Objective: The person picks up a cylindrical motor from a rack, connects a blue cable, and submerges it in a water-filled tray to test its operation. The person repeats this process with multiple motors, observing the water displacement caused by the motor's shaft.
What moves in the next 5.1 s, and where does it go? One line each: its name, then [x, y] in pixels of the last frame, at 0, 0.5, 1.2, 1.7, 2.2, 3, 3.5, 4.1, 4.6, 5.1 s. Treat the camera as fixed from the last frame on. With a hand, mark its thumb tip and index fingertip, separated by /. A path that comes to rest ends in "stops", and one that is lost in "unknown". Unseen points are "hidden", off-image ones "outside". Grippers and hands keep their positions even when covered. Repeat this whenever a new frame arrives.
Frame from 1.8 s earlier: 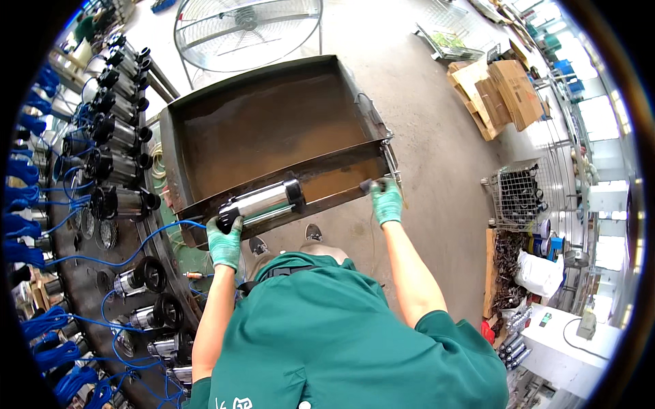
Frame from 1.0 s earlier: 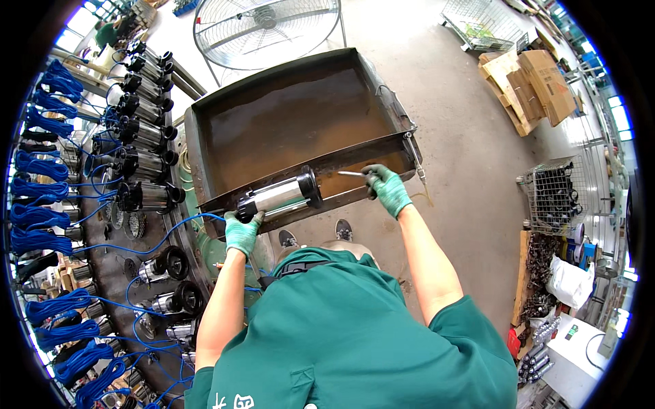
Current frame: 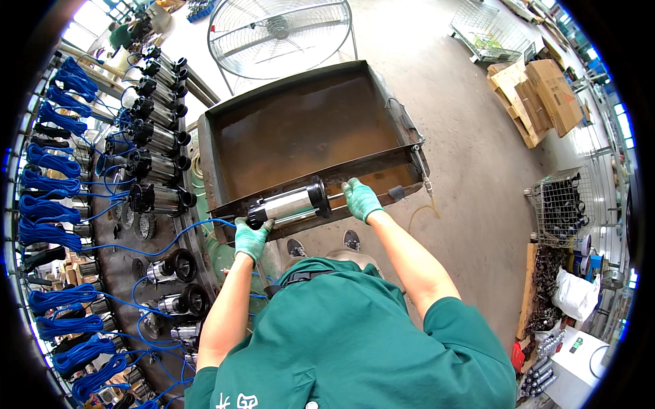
metal air nozzle with thin yellow hose: [423, 172] [423, 172] [423, 172] [423, 172] [423, 172] [423, 172] [423, 172] [423, 172] [423, 172] [416, 153]
right hand: [344, 183]/[348, 185] [343, 184]/[350, 201] [339, 175]/[346, 200] [345, 183]/[348, 191] [345, 182]/[349, 199] [351, 193]/[347, 193] [349, 203]/[343, 182] [346, 186]/[348, 194] [371, 172]/[377, 172] [406, 149]/[421, 142]

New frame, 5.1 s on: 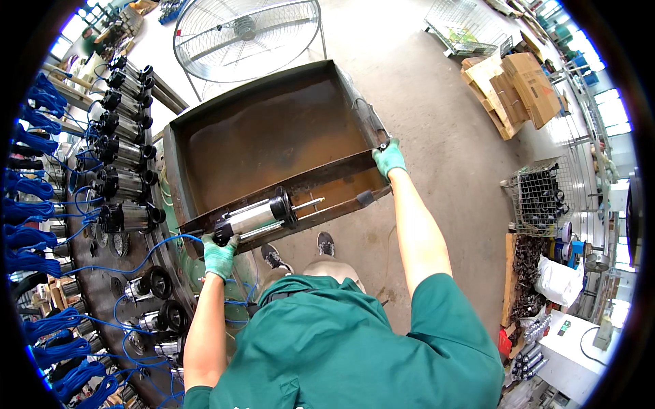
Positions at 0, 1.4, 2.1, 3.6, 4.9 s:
metal air nozzle with thin yellow hose: [385, 155] [334, 214] [391, 161] [385, 174] [385, 174]
left hand: [238, 237]/[217, 232] [238, 239]/[217, 237] [238, 239]/[217, 234] [182, 248]/[183, 234] [205, 239]/[212, 240]
right hand: [375, 150]/[391, 143] [326, 190]/[323, 195] [391, 162]/[394, 158] [271, 194]/[274, 190] [271, 195]/[274, 191]

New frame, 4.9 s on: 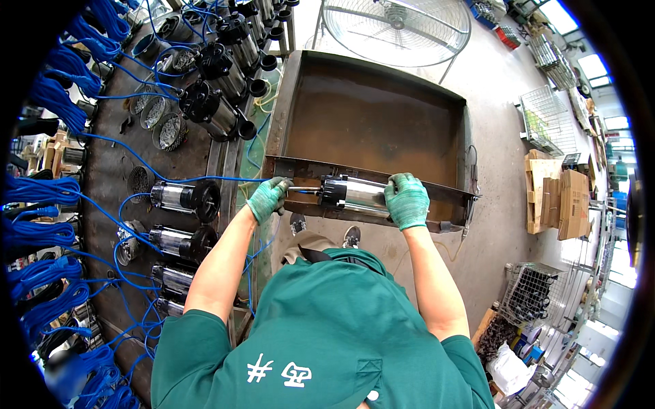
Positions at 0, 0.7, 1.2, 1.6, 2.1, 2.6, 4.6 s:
left hand: [288, 182]/[292, 186] [287, 196]/[289, 182] [296, 195]/[300, 181] [291, 182]/[297, 177] [285, 193]/[279, 185] [287, 185]/[284, 175] [283, 193]/[286, 190]

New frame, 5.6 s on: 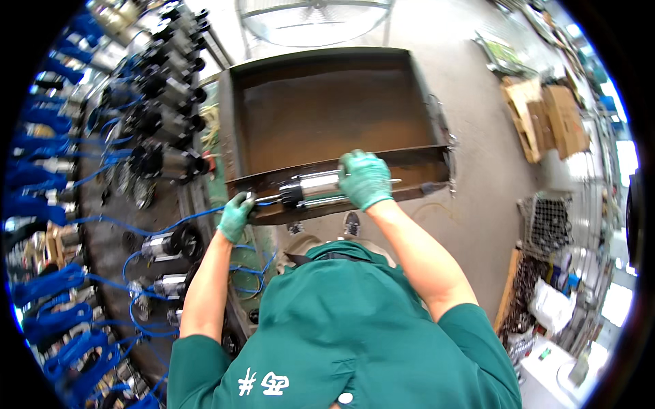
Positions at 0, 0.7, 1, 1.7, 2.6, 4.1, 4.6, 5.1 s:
steel cylindrical motor with black ends and blue cable: [320, 185] [320, 187] [320, 187] [322, 188] [329, 189] [319, 188] [340, 187] [340, 187]
metal air nozzle with thin yellow hose: [452, 172] [449, 168] [439, 170] [251, 235] [237, 224] [237, 230] [429, 178] [452, 169]
left hand: [253, 198]/[256, 199] [227, 221]/[231, 214] [270, 214]/[268, 199] [215, 201]/[228, 205] [236, 194]/[242, 206] [220, 195]/[227, 196] [373, 170]/[375, 161] [275, 234]/[277, 227]
right hand: [343, 167]/[348, 165] [448, 177]/[457, 181] [429, 172]/[425, 171] [347, 186]/[342, 175] [351, 168]/[349, 166] [348, 176]/[345, 164] [433, 203]/[435, 196] [444, 181]/[449, 178]

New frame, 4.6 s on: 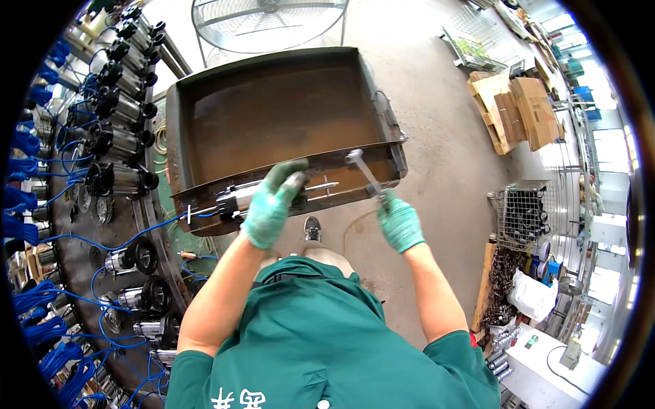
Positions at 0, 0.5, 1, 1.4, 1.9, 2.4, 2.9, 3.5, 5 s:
steel cylindrical motor with black ends and blue cable: [249, 197] [249, 197] [245, 196] [264, 175] [283, 121] [273, 134] stops
metal air nozzle with thin yellow hose: [370, 179] [406, 168] [403, 157] stops
left hand: [296, 175]/[303, 166] [218, 244]/[220, 237] [174, 225]/[169, 215] [172, 228]/[171, 219] [214, 174]/[208, 178] [209, 164]/[209, 177] [209, 166]/[206, 177] [204, 166]/[201, 177] [201, 167]/[198, 177]
right hand: [378, 205]/[381, 197] [399, 181]/[404, 178] [293, 188]/[293, 173] [325, 161]/[320, 156] [318, 110]/[321, 105] [297, 122]/[296, 111] [302, 117]/[302, 105] [364, 121]/[371, 128] [362, 123]/[368, 132]

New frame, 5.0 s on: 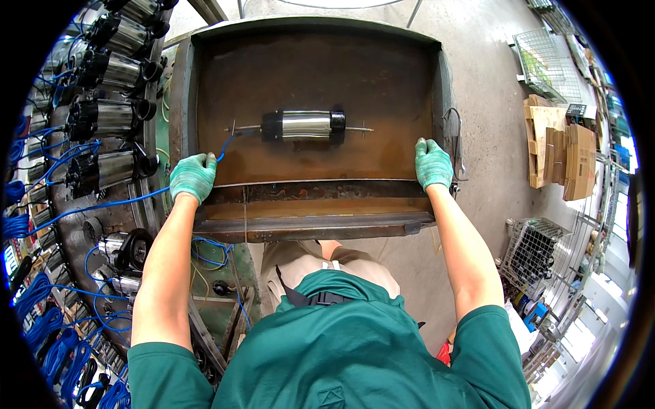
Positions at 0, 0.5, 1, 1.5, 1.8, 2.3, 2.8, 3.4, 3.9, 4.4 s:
left hand: [212, 154]/[207, 163] [212, 154]/[206, 162] [212, 154]/[207, 162] [212, 154]/[207, 162] [212, 153]/[207, 161] [212, 154]/[207, 161] [209, 154]/[205, 159] [296, 125]/[290, 120] [332, 111]/[324, 113] [312, 132]/[304, 128]

